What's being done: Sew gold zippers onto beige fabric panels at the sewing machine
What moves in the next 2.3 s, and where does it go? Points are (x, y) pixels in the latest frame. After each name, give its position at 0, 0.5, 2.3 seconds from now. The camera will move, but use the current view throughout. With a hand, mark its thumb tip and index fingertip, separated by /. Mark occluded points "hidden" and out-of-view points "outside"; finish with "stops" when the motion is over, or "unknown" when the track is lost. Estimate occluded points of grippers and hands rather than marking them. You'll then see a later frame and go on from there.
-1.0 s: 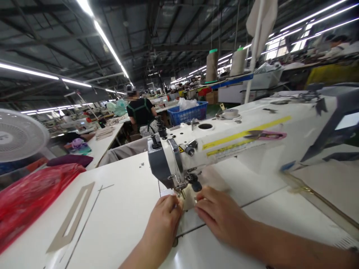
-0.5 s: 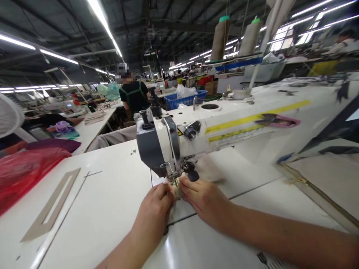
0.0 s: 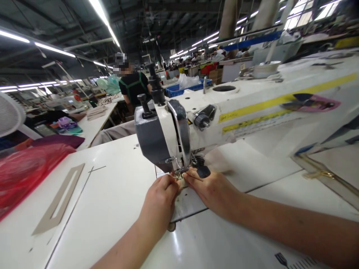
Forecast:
beige fabric panel with gold zipper and slotted trim: (201, 166) (204, 163) (233, 204)
left hand: (178, 186)/(180, 189) (175, 184)/(177, 189) (207, 251)/(195, 202)
right hand: (191, 180)/(184, 183) (189, 181)/(185, 185) (233, 259)/(216, 235)

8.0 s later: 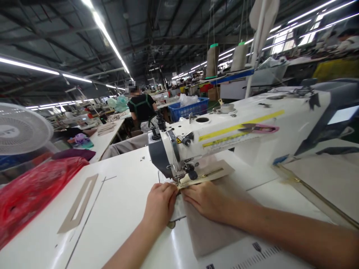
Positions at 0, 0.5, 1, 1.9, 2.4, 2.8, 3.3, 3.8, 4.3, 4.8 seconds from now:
beige fabric panel with gold zipper and slotted trim: (216, 205) (216, 212) (213, 211) (212, 202) (207, 208) (205, 220) (204, 217) (203, 225) (199, 212) (219, 214)
left hand: (175, 190)/(179, 191) (180, 193)/(181, 193) (180, 189)/(180, 191) (177, 188)/(178, 191) (176, 214)/(184, 219) (185, 205)/(191, 202) (190, 215)/(193, 211) (190, 215)/(200, 211) (178, 193)/(180, 196) (175, 216)/(180, 223)
right hand: (186, 196)/(183, 196) (187, 189)/(184, 189) (187, 187)/(185, 190) (185, 183)/(182, 189) (216, 227)/(203, 209) (206, 195)/(208, 212) (223, 251)/(207, 228) (222, 227)/(214, 236) outside/(176, 258) unknown

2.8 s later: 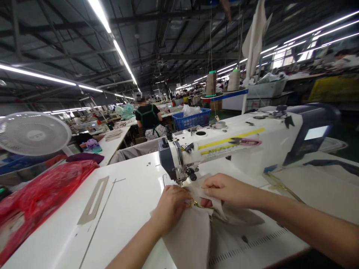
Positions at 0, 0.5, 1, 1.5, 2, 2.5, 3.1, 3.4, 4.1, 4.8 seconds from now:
beige fabric panel with gold zipper and slotted trim: (203, 213) (203, 213) (202, 217) (199, 207) (215, 210) (215, 219) (215, 220) (215, 228) (209, 218) (210, 206)
left hand: (187, 203)/(193, 200) (192, 211)/(194, 209) (191, 210)/(199, 207) (181, 191)/(183, 194) (179, 210)/(183, 216) (180, 209)/(186, 208) (179, 206)/(184, 203) (180, 205)/(189, 197) (182, 204)/(188, 197) (182, 216)/(191, 209)
right hand: (204, 192)/(205, 205) (218, 241)/(205, 223) (216, 216)/(210, 227) (172, 255)/(179, 244) unknown

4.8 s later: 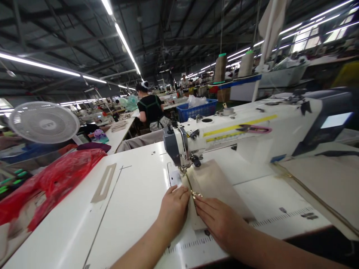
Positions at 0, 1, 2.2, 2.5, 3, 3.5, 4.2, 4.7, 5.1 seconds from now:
beige fabric panel with gold zipper and slotted trim: (212, 191) (209, 179) (203, 177) (204, 175) (206, 173) (204, 171) (202, 166) (201, 164) (202, 163)
left hand: (185, 198)/(193, 193) (182, 186)/(190, 183) (182, 186)/(189, 181) (183, 187)/(190, 185) (181, 183)/(189, 181) (185, 188)/(191, 187) (183, 179)/(185, 182) stops
right hand: (204, 219)/(193, 209) (198, 197)/(188, 193) (191, 167)/(191, 170) (192, 195)/(187, 183) (196, 188)/(187, 181) (196, 186)/(189, 183) (192, 176)/(187, 177) stops

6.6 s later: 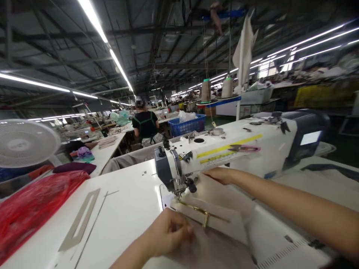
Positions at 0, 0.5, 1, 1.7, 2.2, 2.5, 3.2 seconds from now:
beige fabric panel with gold zipper and slotted trim: (212, 220) (213, 211) (219, 222) (214, 226) (212, 224) (212, 222) (210, 221)
left hand: (194, 227)/(199, 245) (219, 260)/(230, 245) (181, 216)/(186, 215) (180, 206)/(182, 207) stops

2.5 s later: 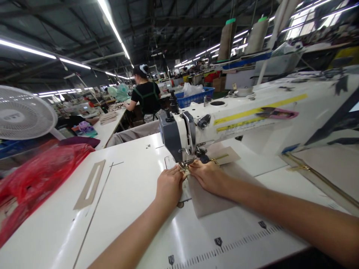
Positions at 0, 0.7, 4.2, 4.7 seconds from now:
beige fabric panel with gold zipper: hidden hidden outside (297, 209)

